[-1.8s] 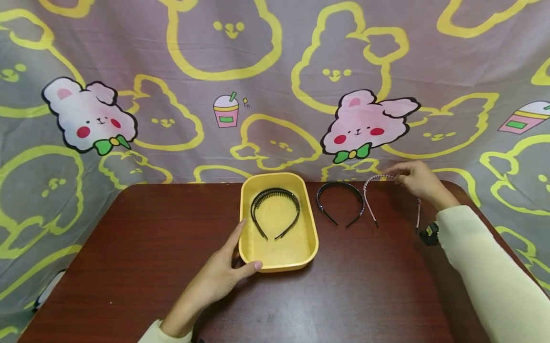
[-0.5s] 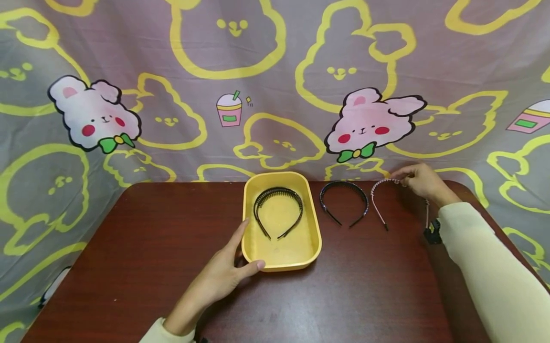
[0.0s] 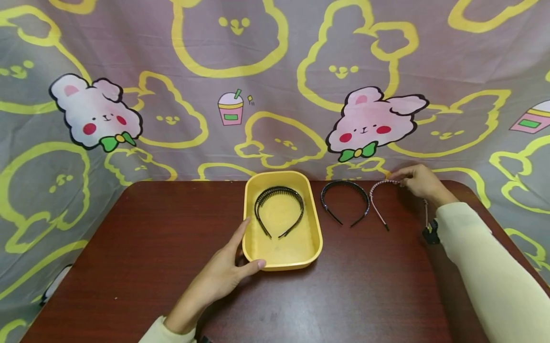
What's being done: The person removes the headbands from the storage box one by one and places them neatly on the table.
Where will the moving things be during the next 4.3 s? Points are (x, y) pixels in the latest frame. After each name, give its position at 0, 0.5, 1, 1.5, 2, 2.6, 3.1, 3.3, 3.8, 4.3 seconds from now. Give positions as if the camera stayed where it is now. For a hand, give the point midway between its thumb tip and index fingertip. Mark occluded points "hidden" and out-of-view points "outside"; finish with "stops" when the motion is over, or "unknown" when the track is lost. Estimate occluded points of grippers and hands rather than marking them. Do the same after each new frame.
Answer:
right hand: (398, 181) (400, 182) (399, 181) (397, 181) (395, 180) (395, 178) (394, 176) (392, 175) (383, 172) (375, 174)

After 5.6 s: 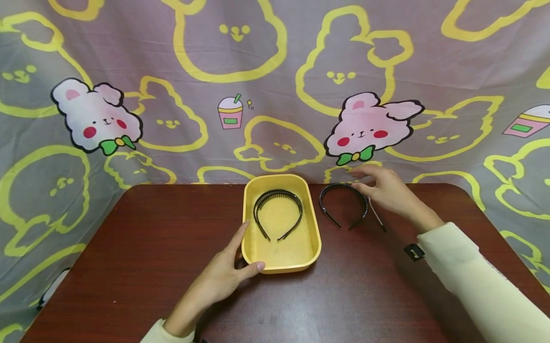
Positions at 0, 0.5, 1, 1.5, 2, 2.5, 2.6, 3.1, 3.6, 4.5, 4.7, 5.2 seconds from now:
right hand: (351, 179) (337, 180) (323, 186) (311, 187) (302, 188) (292, 188) (290, 188) (281, 190) (277, 191) stops

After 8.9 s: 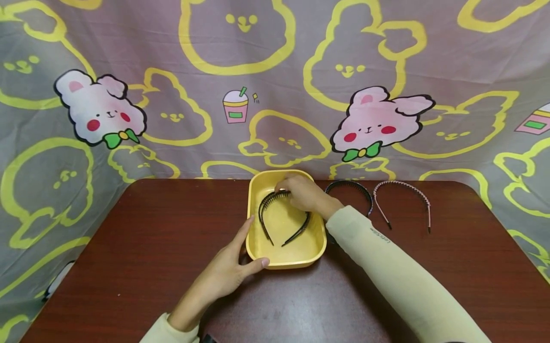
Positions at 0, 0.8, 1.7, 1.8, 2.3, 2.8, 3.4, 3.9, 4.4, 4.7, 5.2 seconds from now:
black toothed headband: (284, 217) (284, 217) (283, 214) (283, 214) (283, 213) (283, 212) (288, 208) (303, 210) (322, 215) (332, 218) (345, 225)
right hand: (283, 194) (283, 190) (283, 188) (283, 188) (283, 187) (285, 183) (292, 177) (306, 177) (323, 183) (332, 186) (345, 191)

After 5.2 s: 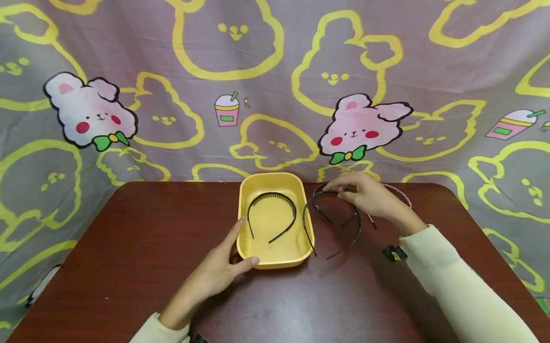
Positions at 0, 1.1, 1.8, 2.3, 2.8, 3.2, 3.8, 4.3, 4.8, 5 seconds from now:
black toothed headband: (332, 224) (348, 242) (348, 251) (346, 255) stops
right hand: (332, 192) (345, 211) (342, 221) (341, 224) stops

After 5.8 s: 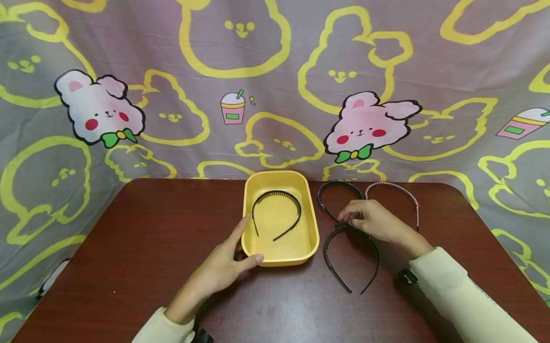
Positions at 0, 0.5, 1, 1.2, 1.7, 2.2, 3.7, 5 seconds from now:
right hand: (345, 221) (337, 213) (324, 202) (317, 200) (299, 195) (285, 192) (274, 191) (275, 194)

